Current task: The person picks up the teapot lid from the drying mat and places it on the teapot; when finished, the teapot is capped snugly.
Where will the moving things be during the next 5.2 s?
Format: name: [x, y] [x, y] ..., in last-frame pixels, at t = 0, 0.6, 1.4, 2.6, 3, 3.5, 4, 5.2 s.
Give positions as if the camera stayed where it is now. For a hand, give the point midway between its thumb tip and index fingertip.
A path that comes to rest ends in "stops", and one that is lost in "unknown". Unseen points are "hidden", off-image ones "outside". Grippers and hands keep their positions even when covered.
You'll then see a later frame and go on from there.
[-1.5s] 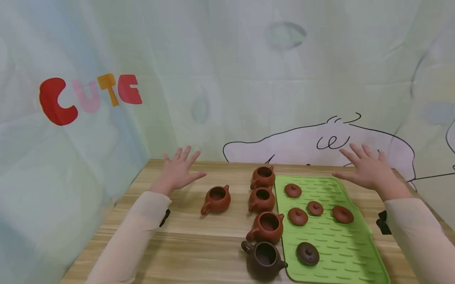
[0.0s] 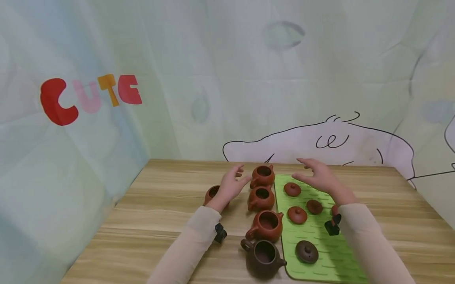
small red clay teapot lid: [292, 189] [292, 189] [292, 189] [289, 186] [282, 177] [269, 169] [264, 169] [264, 170]
left hand: [239, 169] [244, 176] [246, 178] stops
right hand: [286, 167] [281, 177] [280, 186] [278, 182] [272, 174] [260, 166] [254, 166] [254, 168]

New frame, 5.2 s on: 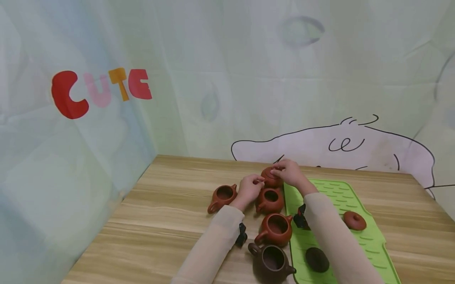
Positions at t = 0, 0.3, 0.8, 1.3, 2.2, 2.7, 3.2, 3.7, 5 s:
left hand: [255, 181] [255, 181] [252, 174] [236, 172] [209, 189] [207, 197] [207, 201] stops
right hand: [263, 169] [262, 169] [268, 164] [283, 171] [293, 201] [295, 209] [294, 213] [295, 215] [294, 207]

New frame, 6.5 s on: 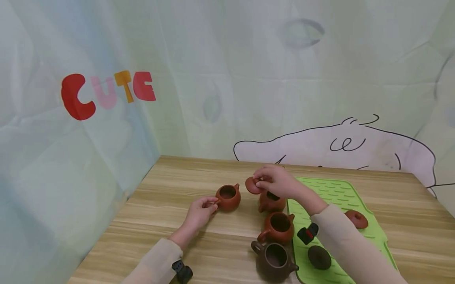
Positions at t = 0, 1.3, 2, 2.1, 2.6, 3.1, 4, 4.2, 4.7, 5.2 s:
medium red clay teapot lid: [254, 185] [228, 186] [226, 190] stops
left hand: [209, 202] [209, 202] [210, 203] [210, 203] [210, 203] [210, 202] [210, 195] [212, 189] [228, 189] [242, 199]
right hand: [247, 182] [220, 181] [219, 186] [219, 187] [218, 189] [219, 189] [228, 177] [240, 173] [276, 181] [306, 193]

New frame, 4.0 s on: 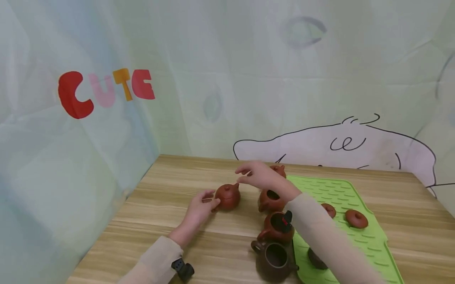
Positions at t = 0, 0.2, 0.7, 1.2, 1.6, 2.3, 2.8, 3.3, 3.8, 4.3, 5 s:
tiny red clay teapot lid: [328, 211] [328, 211] [328, 211] [328, 211] [328, 211] [328, 211] [327, 210] [327, 210] [325, 208] [316, 200] [294, 190]
left hand: [210, 195] [212, 188] [228, 188] [242, 199] [247, 199] [254, 198] [256, 200] stops
right hand: [228, 176] [240, 173] [277, 181] [306, 192] [312, 199] [313, 202] [315, 205] [315, 206] [312, 205] [303, 197] [284, 187]

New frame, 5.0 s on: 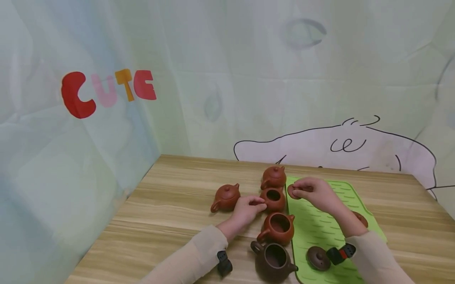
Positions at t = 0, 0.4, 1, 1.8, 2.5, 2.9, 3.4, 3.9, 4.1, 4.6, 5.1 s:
tiny red clay teapot lid: [294, 191] [284, 189] [277, 190] [275, 192] stops
right hand: [284, 188] [274, 186] [266, 187] [263, 189] [263, 191] [262, 192] [262, 192] [262, 192] [262, 192] [264, 188] [283, 186]

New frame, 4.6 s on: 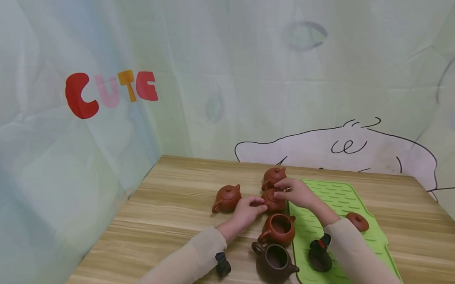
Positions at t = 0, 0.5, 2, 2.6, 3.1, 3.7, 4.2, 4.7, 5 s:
left hand: [257, 203] [255, 207] [260, 230] stops
right hand: [266, 189] [284, 187] [341, 205] [341, 207] [341, 209] [344, 211] [345, 211] [345, 211] [342, 209]

